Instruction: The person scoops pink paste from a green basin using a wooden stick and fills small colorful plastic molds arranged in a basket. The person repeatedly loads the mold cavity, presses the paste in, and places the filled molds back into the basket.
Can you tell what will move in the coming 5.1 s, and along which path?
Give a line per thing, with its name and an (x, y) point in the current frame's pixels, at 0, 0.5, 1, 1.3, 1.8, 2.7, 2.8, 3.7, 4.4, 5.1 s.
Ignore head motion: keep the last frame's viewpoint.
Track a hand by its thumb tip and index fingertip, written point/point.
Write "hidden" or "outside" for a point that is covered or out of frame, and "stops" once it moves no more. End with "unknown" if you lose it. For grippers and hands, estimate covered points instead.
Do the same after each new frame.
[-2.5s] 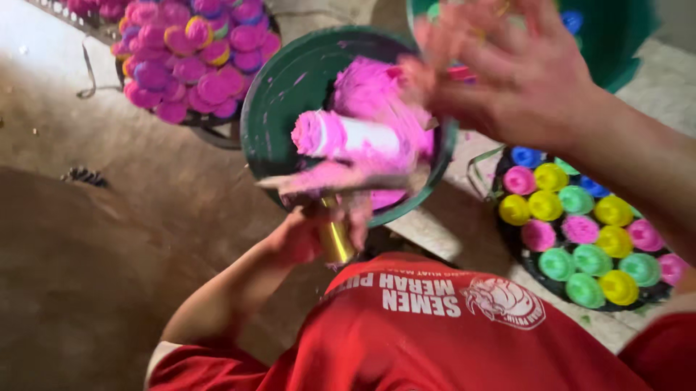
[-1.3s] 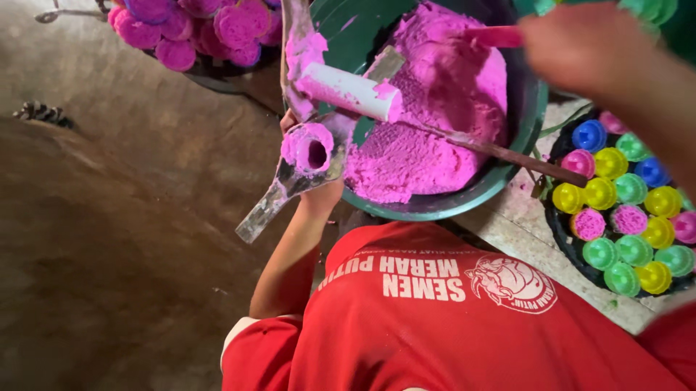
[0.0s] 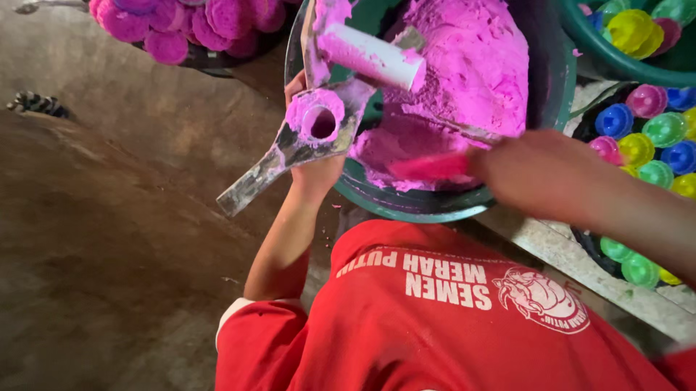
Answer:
wooden press holder with brass tube: (315, 125) (324, 114) (327, 112) (312, 120) (318, 132) (312, 119) (316, 112) (314, 110) (325, 107) (325, 113)
wooden press handle with white plunger: (323, 41) (333, 34) (335, 31) (314, 30) (312, 44) (306, 36) (310, 27) (314, 34) (326, 23) (324, 30)
pink plastic spatula: (462, 165) (453, 119) (403, 138) (462, 81) (469, 95) (486, 130) (490, 140) (405, 120) outside outside
long wooden stick: (478, 135) (478, 135) (478, 135) (478, 135) (478, 135) (478, 135) (478, 135) (478, 135) (589, 139) outside
left hand: (357, 109)/(331, 75) (360, 104)/(344, 82) (363, 103)/(347, 83) (353, 107)/(317, 69) (352, 118)/(320, 85) (346, 112)/(325, 89) (349, 113)/(336, 94) (349, 107)/(329, 82) (359, 108)/(345, 86) (359, 107)/(337, 80)
right hand: (473, 177)/(485, 172) (459, 129)/(475, 131) (417, 153)/(427, 151) (464, 89)/(456, 81) (414, 102)/(406, 103) (504, 150)/(456, 131) (487, 146)/(452, 125) (421, 113)/(414, 114) (543, 153)/(556, 138) (624, 85)/(620, 93)

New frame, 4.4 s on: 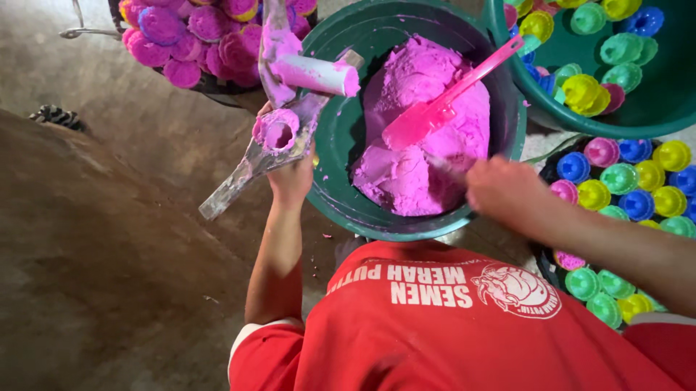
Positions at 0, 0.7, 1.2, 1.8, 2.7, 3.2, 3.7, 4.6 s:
wooden press holder with brass tube: (278, 137) (278, 142) (280, 137) (278, 131) (354, 169) (355, 164) (358, 171) (320, 162)
wooden press handle with white plunger: (280, 65) (277, 71) (282, 68) (280, 60) (394, 119) (400, 116) (399, 118) (360, 79)
long wooden stick: (468, 177) (486, 126) (508, 134) (471, 205) (487, 156) (494, 157) (490, 179) (445, 137)
left hand: (311, 139)/(296, 119) (310, 138)/(289, 113) (315, 137)/(295, 111) (313, 128)/(295, 104) (383, 186)/(376, 140) (385, 171)/(379, 124) (381, 177)/(374, 125) (334, 142)/(316, 88)
right hand: (478, 187)/(489, 175) (524, 132)/(526, 138) (574, 153)/(539, 134) (504, 223)/(449, 196) (408, 172)/(398, 151) (418, 179)/(401, 159) (413, 186)/(400, 160) (515, 169)/(486, 149)

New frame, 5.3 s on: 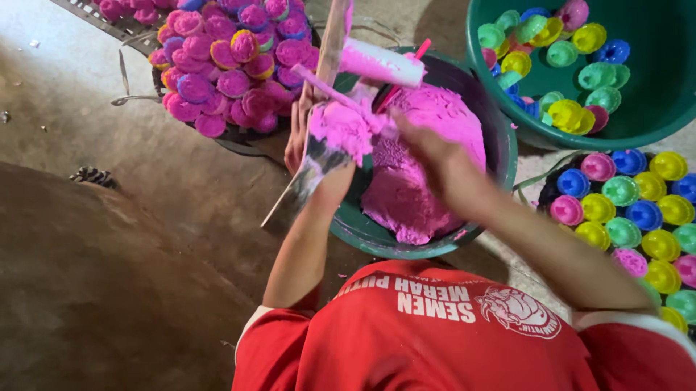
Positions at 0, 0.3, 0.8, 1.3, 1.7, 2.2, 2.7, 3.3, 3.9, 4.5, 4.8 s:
wooden press holder with brass tube: (326, 147) (317, 132) (339, 123) (346, 130) (600, 243) outside outside outside outside outside outside
wooden press handle with white plunger: (335, 52) (314, 50) (329, 38) (377, 34) outside outside outside outside outside outside outside
long wooden stick: (375, 122) (418, 144) (418, 146) (465, 127) stops
left hand: (348, 126)/(325, 103) (345, 113)/(318, 87) (350, 115)/(342, 80) (377, 153)/(383, 117) (623, 283)/(648, 246) outside outside (669, 177)/(680, 185) (664, 172)/(680, 182) (671, 162)/(687, 173) (685, 157)/outside
right hand: (424, 157)/(396, 119) (435, 176)/(423, 147) (430, 176)/(418, 146) (483, 138)/(528, 70) outside outside outside outside outside outside outside

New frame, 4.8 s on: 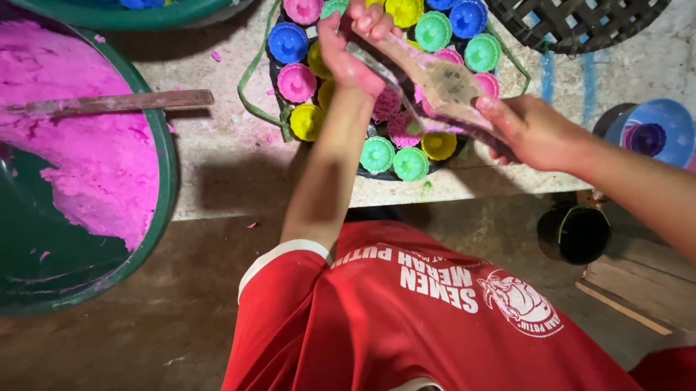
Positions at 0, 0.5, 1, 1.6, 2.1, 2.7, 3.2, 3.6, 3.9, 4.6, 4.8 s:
wooden press holder with brass tube: (415, 106) (435, 91) (437, 114) (421, 92) (430, 92) (429, 82) (443, 83) (474, 73) (507, 64) outside outside
wooden press handle with white plunger: (448, 87) (470, 72) (467, 88) (445, 70) (454, 66) (448, 59) (466, 62) (500, 56) (545, 55) outside outside
left hand: (334, 7)/(353, 17) (401, 93)/(408, 85) (381, 1)/outside outside/(365, 14) outside/(377, 8) outside (400, 17)/(417, 29) (412, 81)/(392, 45) (419, 124)/(439, 72) outside outside
right hand: (478, 102)/(483, 140) (513, 102)/(491, 139) (504, 95)/(478, 137) (474, 79)/(477, 113) (486, 78)/(483, 109) (484, 73)/(481, 101) (501, 79)/(493, 116) (524, 82)/(501, 107) (568, 93)/(524, 100) outside outside

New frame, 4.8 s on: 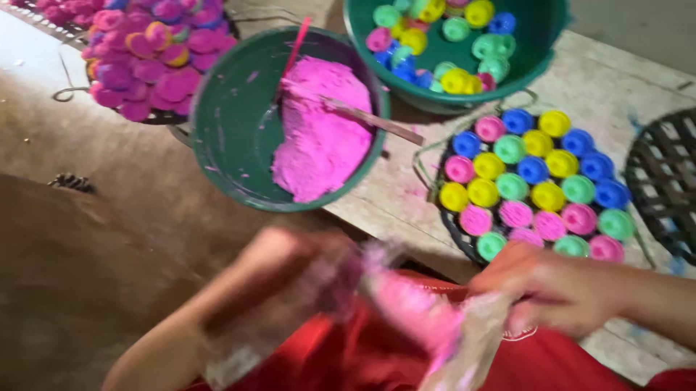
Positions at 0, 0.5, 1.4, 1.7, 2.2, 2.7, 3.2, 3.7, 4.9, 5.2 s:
wooden press holder with brass tube: (310, 293) (182, 176) (162, 159) (148, 147) (200, 160) (182, 152) (187, 166) (176, 158) (181, 158) (171, 149)
wooden press handle with white plunger: (470, 348) (200, 103) (148, 92) (129, 82) (216, 99) (207, 89) (207, 113) (190, 101) (215, 86) (183, 85)
long wooden stick: (353, 113) (344, 112) (381, 168) (376, 187) (364, 95) (347, 118) (346, 140) (343, 136) (361, 130) (355, 139)
left hand: (338, 283)/(362, 259) (215, 179)/(209, 168) (185, 143)/(154, 122) (172, 141)/(133, 111) (212, 159)/(194, 119) (207, 155)/(197, 123) (212, 163)/(195, 132) (202, 155)/(181, 123) (217, 163)/(197, 136) (198, 144)/(163, 105)
right hand: (507, 333)/(504, 314) (298, 126)/(286, 77) (306, 179)/(300, 171) (332, 181)/(319, 181) (266, 132)/(255, 126) (287, 125)/(283, 122) (268, 136)/(271, 136) (280, 147)/(275, 136) (229, 156)/(226, 140) (266, 145)/(253, 132)

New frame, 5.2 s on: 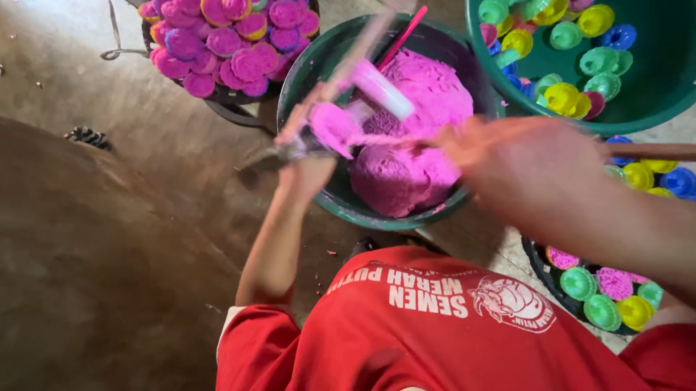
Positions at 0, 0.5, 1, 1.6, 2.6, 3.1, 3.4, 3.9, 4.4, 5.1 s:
wooden press holder with brass tube: (321, 139) (323, 105) (287, 79) (578, 232) outside (688, 267) (677, 253) (690, 255) (683, 249) (690, 245)
wooden press handle with white plunger: (350, 67) (336, 30) (295, 0) outside outside outside outside outside outside outside
long wooden stick: (495, 146) (410, 174) (418, 178) (396, 153) stops
left hand: (350, 136)/(322, 88) (347, 109)/(330, 82) (304, 81)/(310, 82) (605, 266)/(627, 230) outside (615, 165)/(641, 176) (612, 163)/(634, 175) (628, 159)/(653, 173) (625, 152)/(647, 168) (619, 214)/(630, 214)
right hand: (473, 160)/(453, 140) (421, 189)/(405, 161) (427, 191)/(407, 165) outside outside outside outside outside outside outside

